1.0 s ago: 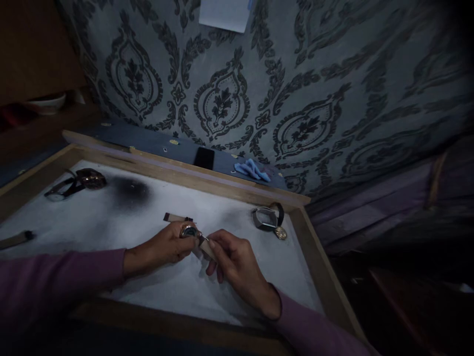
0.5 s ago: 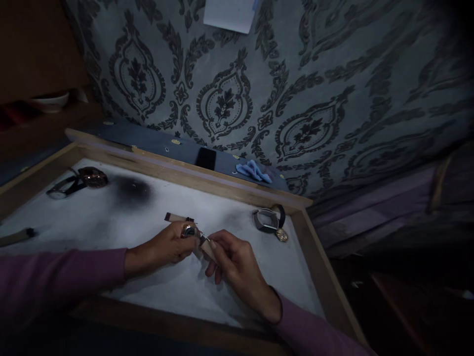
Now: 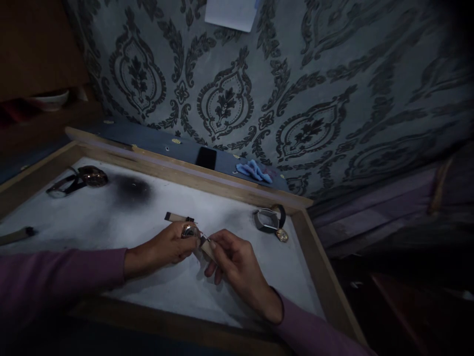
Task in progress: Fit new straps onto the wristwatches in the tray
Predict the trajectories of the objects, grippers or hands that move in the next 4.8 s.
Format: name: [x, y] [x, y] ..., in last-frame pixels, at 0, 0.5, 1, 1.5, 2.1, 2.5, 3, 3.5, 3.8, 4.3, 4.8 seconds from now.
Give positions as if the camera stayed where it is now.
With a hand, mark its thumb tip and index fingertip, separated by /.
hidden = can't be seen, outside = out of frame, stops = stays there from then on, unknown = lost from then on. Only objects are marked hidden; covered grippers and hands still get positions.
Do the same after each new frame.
right hand: [207, 241]/[206, 248] [206, 240]/[206, 247] [206, 241]/[206, 249] [207, 241]/[206, 248] [207, 241]/[207, 249] [205, 241]/[206, 250] [205, 239]/[204, 252] [205, 238]/[204, 250] [205, 238]/[205, 250] [204, 239]/[205, 251] [206, 238]/[201, 236]

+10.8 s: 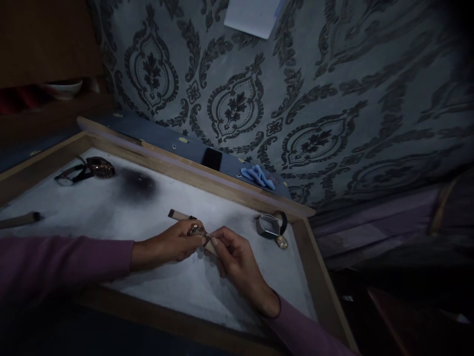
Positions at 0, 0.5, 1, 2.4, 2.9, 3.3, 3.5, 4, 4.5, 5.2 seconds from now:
tan-lined watch strap without buckle: [211, 246] [216, 244] [218, 245] [219, 238] stops
thin metal spring bar tool: [210, 235] [216, 233] [218, 234] [222, 232] [232, 241] stops
left hand: [214, 240]/[203, 243] [210, 241]/[202, 243] [211, 242]/[203, 241] [212, 239]/[205, 239] [214, 243]/[207, 241] [210, 225]/[198, 242] [211, 234]/[208, 241] [211, 244]/[208, 243] stops
right hand: [210, 236]/[207, 247] [215, 233]/[213, 242] [217, 234]/[214, 243] [218, 231]/[213, 234] [219, 234]/[213, 236] stops

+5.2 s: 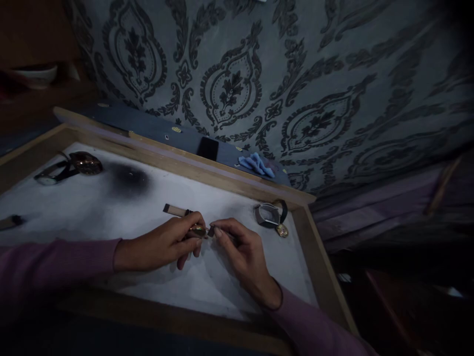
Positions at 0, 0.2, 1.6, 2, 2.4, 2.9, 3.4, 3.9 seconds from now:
tan-lined watch strap without buckle: [213, 233] [213, 234] [210, 239] stops
thin metal spring bar tool: [230, 236] [229, 236] [220, 240] [217, 239] [209, 233] stops
right hand: [216, 229]/[208, 232] [216, 230]/[208, 231] [208, 236]/[198, 236] [203, 237]/[205, 242] [210, 231]/[210, 245] [209, 232]/[209, 243] [210, 230]/[210, 247] [210, 230]/[209, 248]

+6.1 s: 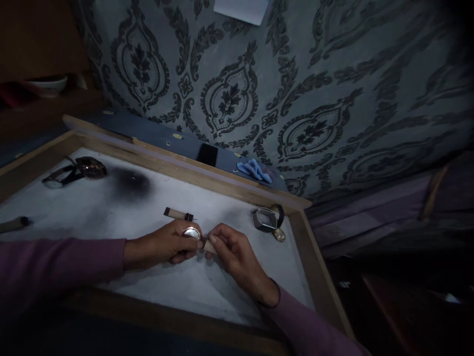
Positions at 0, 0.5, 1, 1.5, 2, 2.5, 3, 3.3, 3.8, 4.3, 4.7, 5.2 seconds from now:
right hand: [208, 234]/[208, 247] [206, 237]/[208, 251] [205, 240]/[207, 254] [207, 239]/[208, 253] [210, 234]/[209, 249] [208, 233]/[208, 247] [208, 232]/[209, 246] [208, 233]/[209, 245] [208, 235]/[208, 249] [207, 238]/[207, 254] stops

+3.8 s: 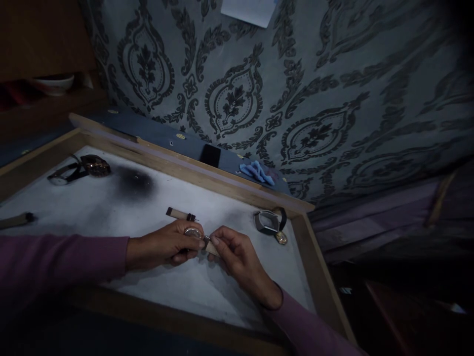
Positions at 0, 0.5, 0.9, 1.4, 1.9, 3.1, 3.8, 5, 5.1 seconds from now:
round metal watch case: [193, 233] [193, 235] [193, 237] [193, 237] [193, 237] [194, 236] [194, 238] [204, 214] [204, 215]
tan-lined watch strap without buckle: [213, 248] [212, 251] [211, 253] [211, 253] [210, 253] [208, 250] [211, 245] [223, 225] [223, 227]
thin metal spring bar tool: [209, 238] [208, 241] [207, 244] [207, 244] [207, 244] [216, 246] [215, 239] [186, 237] [184, 236]
left hand: [209, 243]/[199, 243] [210, 248]/[199, 247] [210, 249]/[199, 248] [208, 252]/[198, 250] [207, 252]/[199, 249] [206, 249]/[197, 247] [202, 247]/[202, 244] [214, 220]/[203, 212] [211, 218]/[202, 210]
right hand: [210, 236]/[210, 250] [209, 239]/[209, 255] [208, 240]/[209, 258] [207, 241]/[208, 258] [207, 242]/[208, 257] [202, 246]/[204, 253] [208, 238]/[208, 249] [232, 225]/[237, 237] [233, 226]/[237, 238]

